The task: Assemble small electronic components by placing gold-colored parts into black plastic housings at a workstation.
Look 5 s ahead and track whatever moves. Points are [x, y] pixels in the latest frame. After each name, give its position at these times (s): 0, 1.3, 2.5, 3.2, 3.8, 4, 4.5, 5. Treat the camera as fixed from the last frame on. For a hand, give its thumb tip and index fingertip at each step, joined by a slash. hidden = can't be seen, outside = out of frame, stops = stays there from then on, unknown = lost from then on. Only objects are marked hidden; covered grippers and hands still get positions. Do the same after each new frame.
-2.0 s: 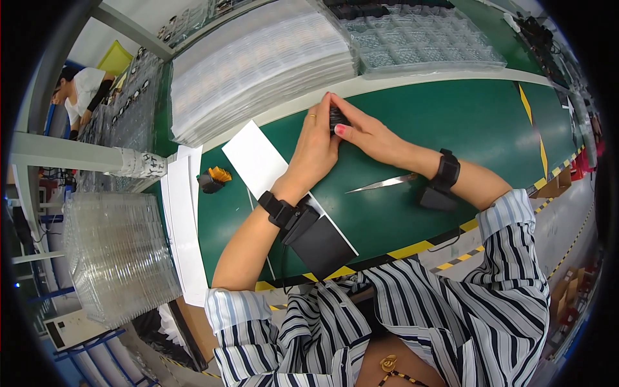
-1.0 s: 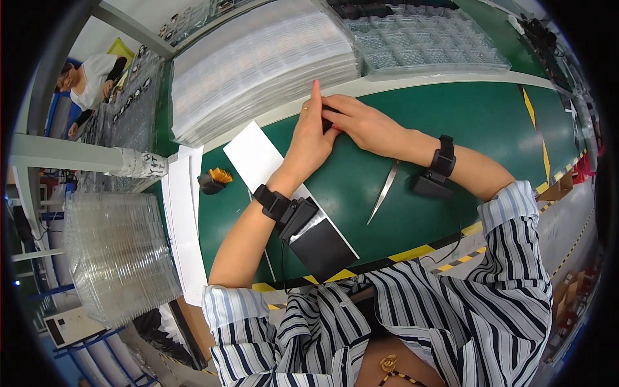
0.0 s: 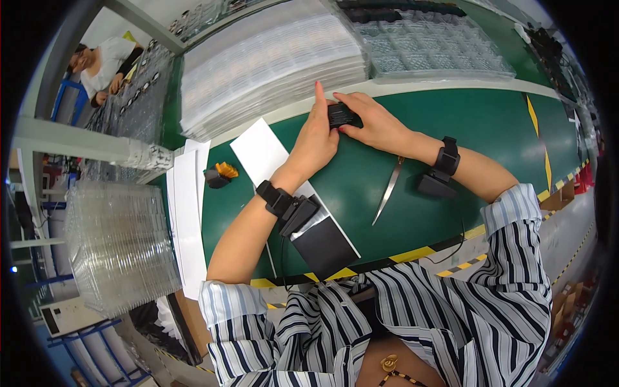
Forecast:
stack of black display modules with gold flex cables: [343, 116] [208, 244] [326, 208] stops
white foam sheet: [271, 56] [271, 56] [271, 56] [224, 37] [135, 111] [72, 289] hidden [142, 343]
clear plastic tray: [273, 64] [273, 64] [273, 64] [224, 45] [134, 128] [89, 322] outside outside
left hand: [339, 130]/[317, 85] [228, 214]/[238, 206] [213, 228]/[209, 206] [205, 120]/[219, 109] [115, 204]/[129, 172] outside/[108, 364] outside outside
right hand: [346, 129]/[338, 93] [247, 207]/[212, 190] [256, 99]/[242, 86] [241, 45]/[243, 34] [231, 120]/[216, 106] [149, 308]/[135, 311] unknown

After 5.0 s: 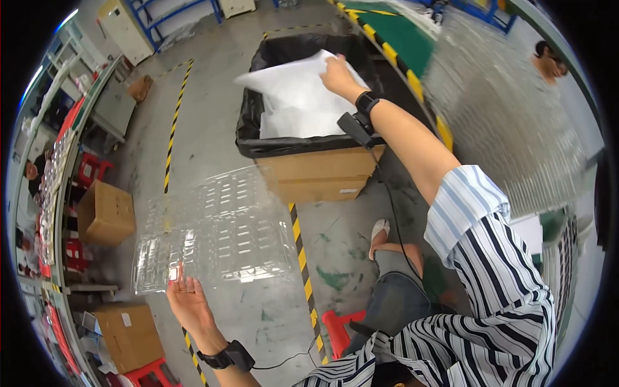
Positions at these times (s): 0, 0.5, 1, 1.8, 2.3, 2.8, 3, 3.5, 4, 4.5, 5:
white foam sheet: [298, 85] [305, 99] [305, 99] [305, 99] [305, 99] [305, 99] [305, 99] hidden hidden hidden hidden
clear plastic tray: [215, 230] [167, 150] [537, 82] [525, 97] [517, 102] [524, 104] stops
stack of black display modules with gold flex cables: hidden hidden hidden hidden hidden hidden hidden hidden [562, 275] [563, 270] [560, 260]
left hand: [166, 286]/[170, 271] [116, 203]/[132, 169] [507, 78]/[497, 47] [508, 89]/[506, 76] [501, 89]/[494, 70] [548, 247]/[557, 237] [534, 250]/[538, 245] [545, 198]/[542, 200] [554, 197]/[551, 195] [550, 205]/[550, 203] [550, 216]/[550, 213]
right hand: [311, 69]/[315, 64] [254, 175]/[198, 130] unknown

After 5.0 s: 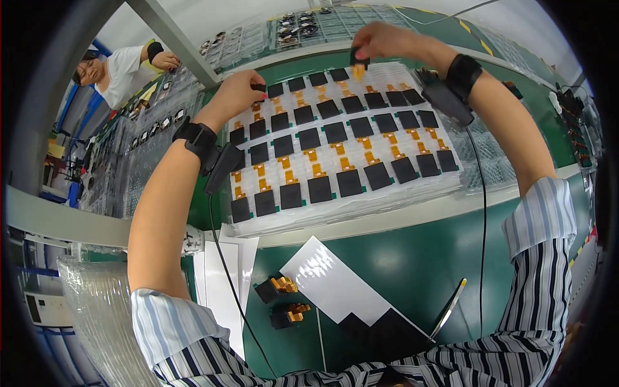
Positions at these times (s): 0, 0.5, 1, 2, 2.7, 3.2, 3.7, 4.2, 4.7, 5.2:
stack of black display modules with gold flex cables: [359, 60] [321, 69] [293, 86] [274, 72] [192, 231] [193, 218] [192, 220] [200, 221] [208, 222] [213, 223]
left hand: [260, 93]/[259, 86] [282, 79]/[282, 71] [276, 85]/[279, 75] [252, 49]/[276, 55] [160, 209]/[183, 194] [169, 204]/[175, 199] [169, 200]/[174, 197] unknown
right hand: [356, 60]/[351, 55] [317, 64]/[317, 62] [295, 79]/[295, 78] [282, 65]/[275, 62] [275, 104]/[271, 96] [244, 153]/[245, 144] [269, 132]/[272, 124] [305, 123]/[309, 116] [337, 120]/[338, 113] [377, 106]/[372, 98]

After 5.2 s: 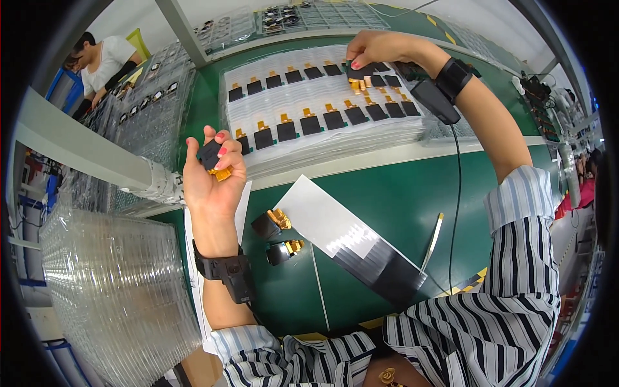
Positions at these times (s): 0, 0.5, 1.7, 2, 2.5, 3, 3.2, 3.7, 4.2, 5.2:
stack of black display modules with gold flex cables: [216, 159] [222, 159] [284, 149] [290, 156] [327, 166] [389, 198] [392, 211] [392, 202] stops
right hand: [355, 72]/[350, 68] [366, 82]/[358, 72] [392, 72]/[383, 67] [391, 73]/[386, 66] [383, 75]/[378, 66] [402, 202]/[390, 179] [403, 224]/[389, 203] [402, 214]/[398, 187] [396, 216]/[390, 185] [406, 208]/[402, 195]

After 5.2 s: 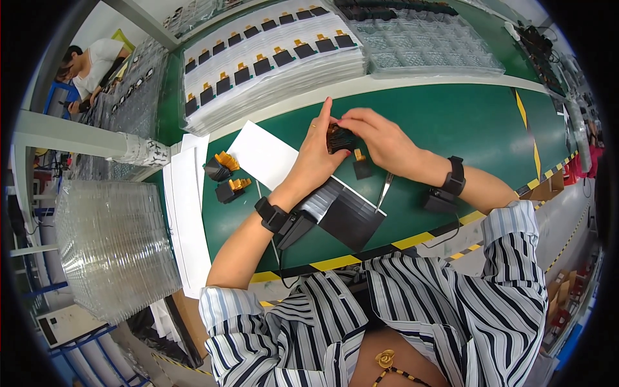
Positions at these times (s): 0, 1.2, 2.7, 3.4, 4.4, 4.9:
stack of black display modules with gold flex cables: [339, 138] [338, 142] [341, 139] [343, 136] [344, 125] [343, 121]
left hand: [346, 154]/[328, 99] [341, 154]/[338, 125] [337, 155]/[335, 111] [339, 148]/[338, 104] [340, 139]/[330, 91] [338, 137]/[328, 90]
right hand: [354, 141]/[344, 128] [365, 141]/[351, 133] [354, 152]/[353, 131] [356, 149]/[343, 119] [359, 137]/[343, 105] [354, 135]/[344, 105]

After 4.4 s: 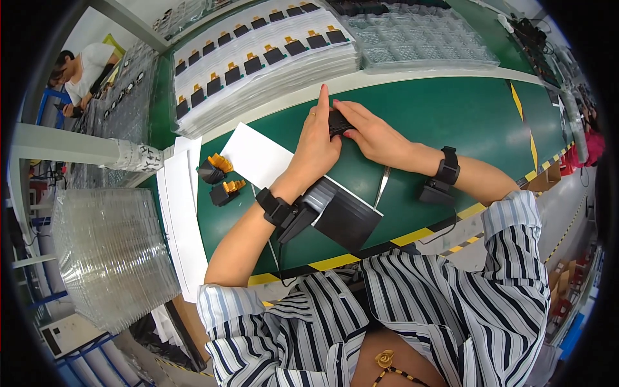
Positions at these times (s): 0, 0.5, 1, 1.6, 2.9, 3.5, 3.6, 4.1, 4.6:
stack of black display modules with gold flex cables: [339, 122] [337, 118] [344, 124] [339, 169] [241, 217] stops
left hand: [334, 136]/[323, 87] [333, 134]/[321, 86] [334, 138]/[324, 88] [329, 162]/[338, 133] [244, 220]/[243, 217] [237, 234]/[241, 226] [245, 241]/[243, 225] [244, 224]/[229, 210] [220, 237]/[206, 222]
right hand: [354, 133]/[337, 102] [349, 131]/[337, 101] [351, 135]/[340, 104] [363, 158]/[340, 159] [258, 226]/[252, 216] [256, 219]/[249, 206] [258, 221]/[249, 208] [259, 218]/[250, 207] [262, 205]/[249, 190]

